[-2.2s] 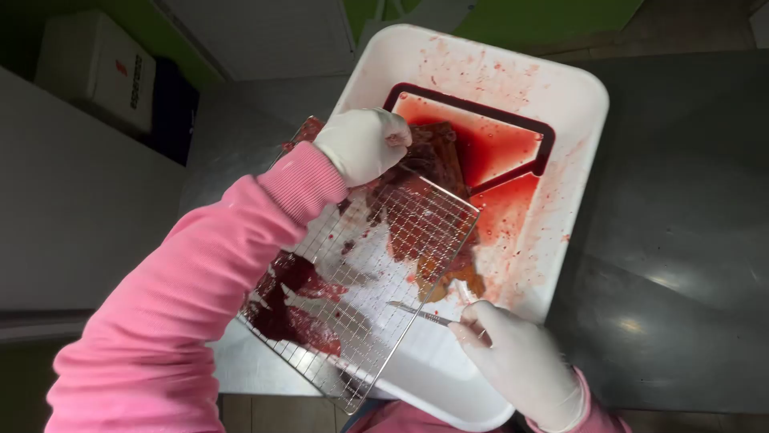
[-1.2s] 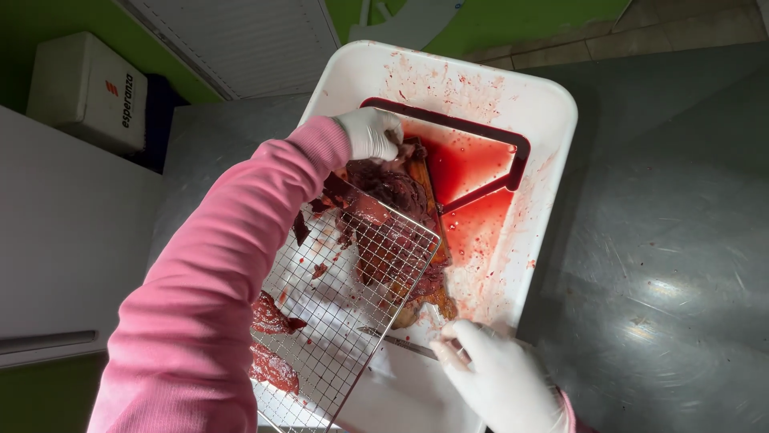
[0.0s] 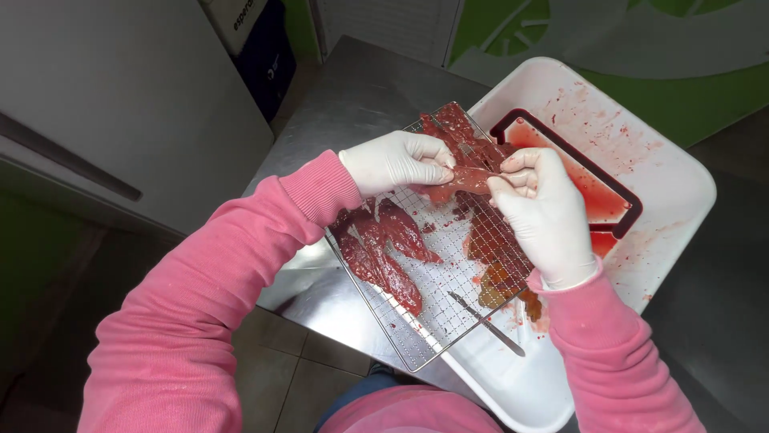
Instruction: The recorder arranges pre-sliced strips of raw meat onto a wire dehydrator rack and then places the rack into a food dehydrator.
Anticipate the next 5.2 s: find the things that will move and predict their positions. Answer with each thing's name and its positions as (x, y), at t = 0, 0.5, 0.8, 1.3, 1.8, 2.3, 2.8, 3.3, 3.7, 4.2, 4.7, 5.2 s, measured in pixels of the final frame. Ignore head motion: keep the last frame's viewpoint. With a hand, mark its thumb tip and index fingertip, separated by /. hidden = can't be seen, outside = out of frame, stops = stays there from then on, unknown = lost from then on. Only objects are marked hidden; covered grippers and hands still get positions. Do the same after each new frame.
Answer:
raw meat strip: (464, 182) (419, 208) (419, 209) (431, 183) stops
raw meat strip: hidden hidden hidden hidden hidden (526, 127) (545, 104) (593, 179) (514, 236) (529, 206) (542, 212) (533, 194)
left hand: (449, 174)/(450, 177) (415, 197)/(412, 188) (413, 183)/(404, 164) (505, 132)/(496, 119) (503, 145)/(512, 143) (518, 119)/(528, 125) (553, 83)/(566, 85) (587, 153)/(602, 156) (479, 217)/(487, 214) (488, 181)/(502, 170) (492, 241)/(526, 221) (447, 240)/(480, 232)
right hand: (493, 182)/(505, 171) (436, 226)/(449, 223) (439, 248)/(455, 242) (528, 322)/(540, 321) (559, 313)/(572, 309) (563, 305)/(575, 303) (606, 258)/(609, 246) (588, 204)/(579, 189) (527, 253)/(528, 241) (549, 235)/(579, 207) (553, 272)/(539, 235) (604, 299)/(594, 283)

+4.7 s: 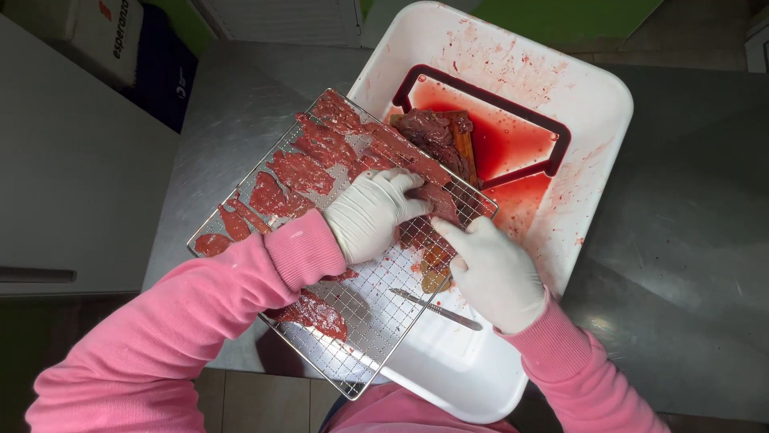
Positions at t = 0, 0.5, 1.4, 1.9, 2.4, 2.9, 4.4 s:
raw meat strip: (435, 198) (411, 183) stops
small raw meat scrap: hidden hidden hidden (501, 268) (504, 175) (429, 174) hidden
left hand: (400, 237)/(427, 208) (340, 259)/(371, 242) (324, 324)/(338, 293) (325, 323)/(338, 293) (326, 326)/(339, 294) (329, 324)/(332, 295) (345, 319)/(355, 280)
right hand: (463, 255)/(441, 221) (513, 270)/(502, 255) (473, 277)/(458, 258) (504, 261)/(494, 256) (523, 172)/(513, 164) (433, 181)/(422, 179) (468, 241)/(458, 226)

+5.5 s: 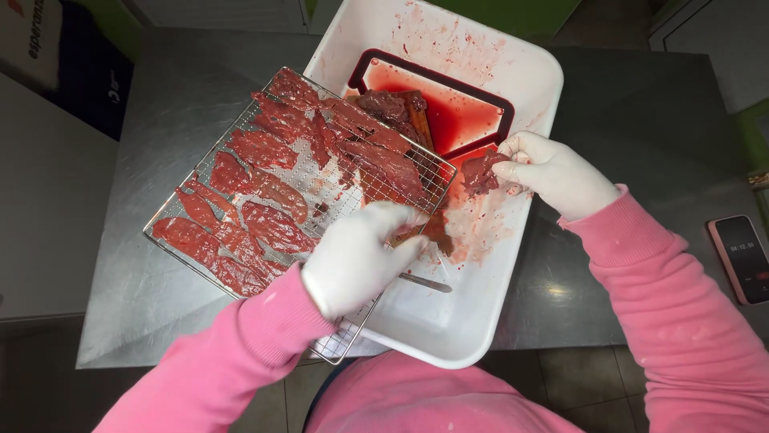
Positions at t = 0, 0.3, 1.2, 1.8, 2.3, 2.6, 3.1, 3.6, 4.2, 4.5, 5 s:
wide ragged raw meat strip: (481, 173) (481, 177) (476, 184) (477, 184) (485, 188) (486, 185) (462, 187) (379, 157) (342, 186) (336, 193) (326, 190)
left hand: (422, 244)/(419, 219) (478, 196)/(477, 179) (467, 190)/(461, 189) (479, 196)/(468, 193) (466, 194)/(465, 172) (461, 199)/(467, 199) (424, 189)/(429, 192) (385, 150)/(389, 162) (311, 164)/(318, 174) (251, 201)/(259, 208) (283, 210)/(291, 217)
right hand: (499, 171)/(495, 165) (494, 181)/(489, 174) (491, 185)/(480, 178) (488, 192)/(478, 170) (496, 180)/(478, 157) (504, 174)/(484, 149) (490, 179)/(475, 156) (430, 228)/(421, 227) (359, 214)/(349, 204) (358, 230)/(353, 218) (382, 214)/(368, 208)

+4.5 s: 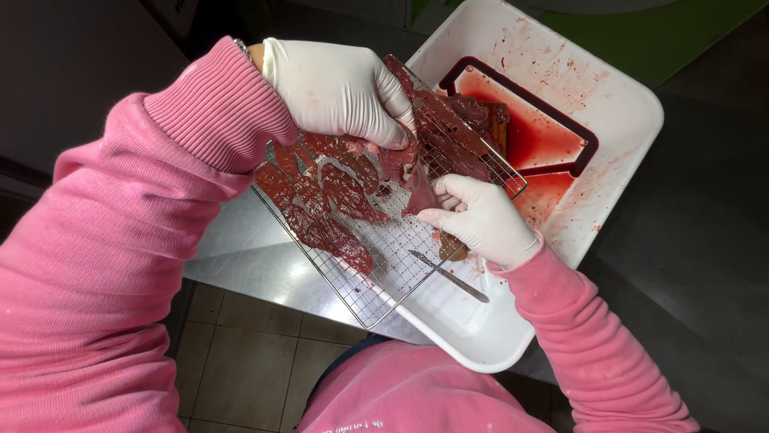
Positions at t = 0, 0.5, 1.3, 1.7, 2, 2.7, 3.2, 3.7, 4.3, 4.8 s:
wide ragged raw meat strip: (411, 176) (403, 170) (388, 207) (406, 202) (413, 201) (424, 205) (465, 222) (465, 223) (463, 223) (452, 217)
left hand: (329, 165)/(335, 173) (357, 180)/(362, 189) (369, 188)/(375, 199) (389, 170)/(385, 175) (389, 170)/(383, 155) (369, 134)/(363, 126) (437, 235)/(449, 222) (446, 227)/(465, 211) (428, 231)/(454, 217) (425, 206)/(448, 186)
right hand: (422, 217)/(421, 204) (449, 208)/(437, 198) (427, 237)/(422, 217) (454, 240)/(462, 224) (458, 234)/(470, 224) (488, 242)/(495, 208) (485, 240)/(485, 220) (477, 235)/(489, 229) (505, 239)/(515, 239) (495, 228)/(506, 230)

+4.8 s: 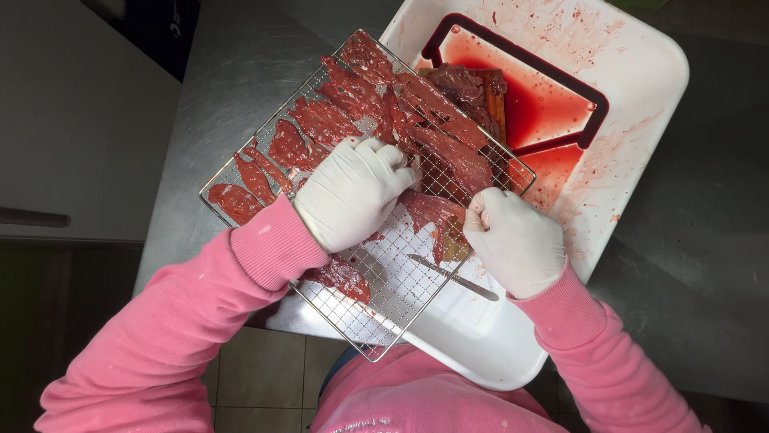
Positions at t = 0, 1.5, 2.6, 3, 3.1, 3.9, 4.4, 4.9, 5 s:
wide ragged raw meat strip: (427, 207) (358, 197) stops
small thin raw meat strip: hidden hidden hidden hidden hidden hidden (536, 169) (521, 186) (510, 183)
left hand: (396, 200)/(417, 176) (340, 159)/(341, 147) (335, 158)/(332, 142) (319, 207)/(318, 183) (323, 213)/(323, 190) (344, 240)/(342, 214) (358, 253)/(358, 231) (505, 185)/(514, 172) (504, 177)/(510, 171)
right hand: (470, 213)/(482, 214) (501, 229)/(502, 211) (513, 204)/(518, 189) (506, 209)/(509, 207) (511, 211)/(514, 206) (509, 199)/(509, 190) (545, 177)/(547, 174) (536, 186)/(531, 180) (522, 184)/(519, 177)

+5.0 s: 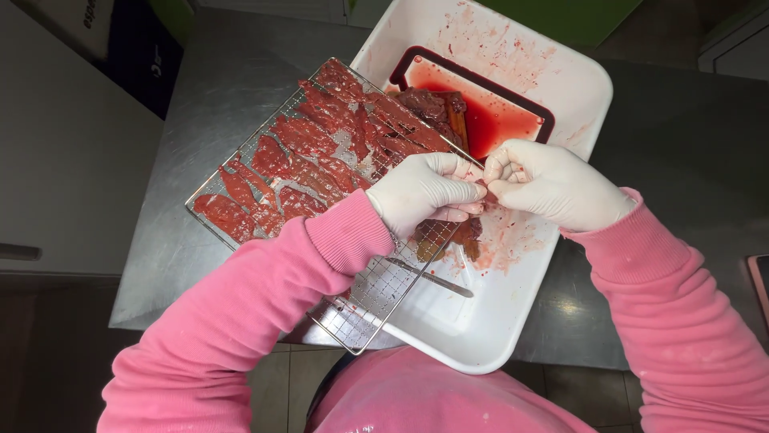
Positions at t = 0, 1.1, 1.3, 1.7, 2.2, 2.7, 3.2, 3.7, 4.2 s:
small thin raw meat strip: (485, 192) (245, 163) (241, 166) (245, 177) (242, 168) (260, 144) (268, 127) (276, 100) (277, 127)
left hand: (479, 187)/(485, 182) (256, 171)/(249, 172) (245, 172)/(242, 172) (249, 182)/(242, 180) (243, 169)/(240, 165) (251, 123)/(251, 117) (261, 129)/(259, 121) (268, 89)/(273, 82) (268, 120)/(275, 117)
right hand: (496, 194)/(493, 187) (386, 216)/(372, 202) (397, 231)/(383, 220) (401, 243)/(386, 230) (411, 252)/(397, 240) (414, 257)/(399, 244) (421, 263)/(406, 248) (417, 268)/(404, 251) (419, 271)/(403, 254)

